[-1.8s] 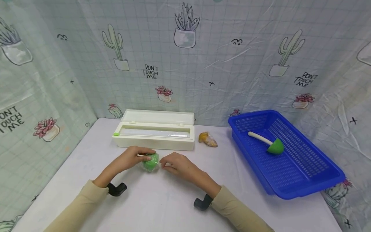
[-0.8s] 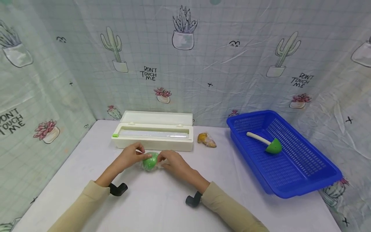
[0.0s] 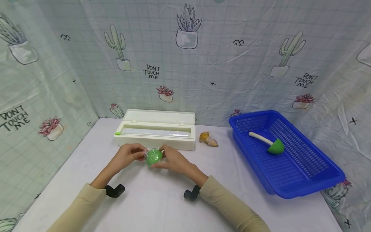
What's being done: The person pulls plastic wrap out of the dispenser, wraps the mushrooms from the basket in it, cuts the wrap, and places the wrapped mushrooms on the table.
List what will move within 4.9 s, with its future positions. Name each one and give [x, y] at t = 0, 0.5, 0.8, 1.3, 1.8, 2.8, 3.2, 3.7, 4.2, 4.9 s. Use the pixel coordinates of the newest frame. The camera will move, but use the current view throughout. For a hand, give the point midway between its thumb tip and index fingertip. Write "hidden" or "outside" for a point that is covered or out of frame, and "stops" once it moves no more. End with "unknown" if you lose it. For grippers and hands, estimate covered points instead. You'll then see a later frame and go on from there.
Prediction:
green-capped toy mushroom in plastic wrap: [155, 157] [157, 158] [157, 158] [157, 160] [157, 158] [161, 147] [162, 147] stops
left hand: [145, 154] [148, 157] [149, 154] [150, 152] [151, 152] [150, 146] [152, 146] [153, 152] [151, 147] [150, 141]
right hand: [154, 160] [156, 160] [156, 160] [156, 163] [156, 159] [166, 148] [169, 150] [171, 148] [175, 149] [175, 152]

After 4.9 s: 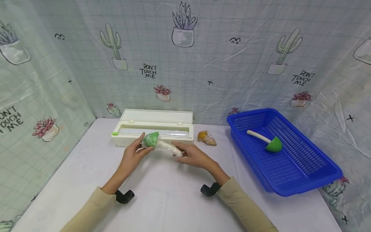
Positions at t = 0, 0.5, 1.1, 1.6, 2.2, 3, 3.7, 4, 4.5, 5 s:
green-capped toy mushroom in plastic wrap: [159, 144] [164, 150] [171, 156] [178, 158] [187, 156] [197, 154] [208, 153] [212, 152] [215, 152] [217, 148]
left hand: [147, 141] [153, 149] [158, 158] [167, 159] [175, 157] [187, 152] [199, 151] [202, 149] [206, 147] [208, 141]
right hand: [172, 152] [176, 156] [185, 160] [192, 159] [200, 158] [210, 155] [219, 156] [222, 156] [224, 157] [225, 154]

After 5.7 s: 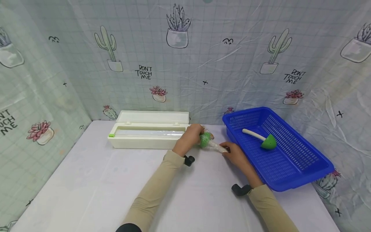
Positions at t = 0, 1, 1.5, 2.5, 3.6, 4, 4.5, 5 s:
left hand: [199, 140] [188, 137] [157, 137] [135, 132] [136, 135] [135, 130] [135, 125] [133, 120]
right hand: [221, 149] [216, 146] [209, 142] [174, 128] [170, 131] [171, 129] [172, 124] [171, 120]

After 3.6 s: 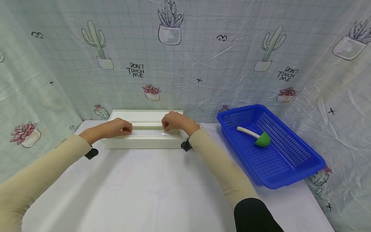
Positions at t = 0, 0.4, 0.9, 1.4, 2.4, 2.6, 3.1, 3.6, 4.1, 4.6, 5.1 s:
clear plastic wrap sheet: [147, 132] [147, 131] [147, 128] [145, 125] [144, 118] [143, 117] [142, 115] [142, 113] [141, 112] [140, 113] [138, 115]
left hand: [129, 135] [128, 130] [127, 125] [125, 120] [119, 109] [118, 107] [115, 100] [115, 94] [112, 90] [108, 91] [104, 94]
right hand: [164, 131] [165, 128] [166, 124] [165, 119] [163, 109] [162, 107] [161, 100] [162, 96] [161, 94] [161, 95] [158, 100]

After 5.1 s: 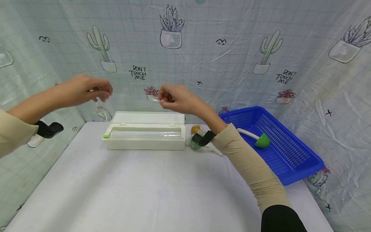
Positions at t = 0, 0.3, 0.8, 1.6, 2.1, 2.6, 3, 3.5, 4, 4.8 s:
clear plastic wrap sheet: [140, 115] [140, 115] [139, 114] [135, 132] [140, 167] [142, 172] [142, 171] stops
left hand: [108, 95] [106, 94] [103, 91] [95, 133] [109, 199] [118, 203] [111, 184] [112, 187] stops
right hand: [159, 101] [158, 101] [157, 98] [157, 138] [158, 199] [163, 203] [164, 205] [168, 205] [179, 202] [223, 144]

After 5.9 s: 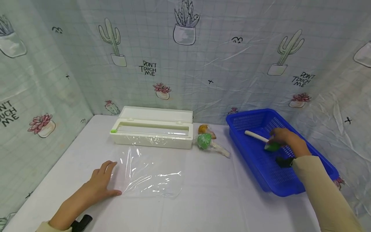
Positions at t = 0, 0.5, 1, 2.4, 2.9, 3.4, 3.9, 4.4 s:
green-capped toy mushroom: [268, 142] [269, 141] [270, 139] [265, 125] [258, 123] [250, 123] [237, 122] [222, 124]
right hand: [270, 139] [266, 134] [263, 135] [257, 122] [251, 120] [242, 120] [229, 121] [215, 123]

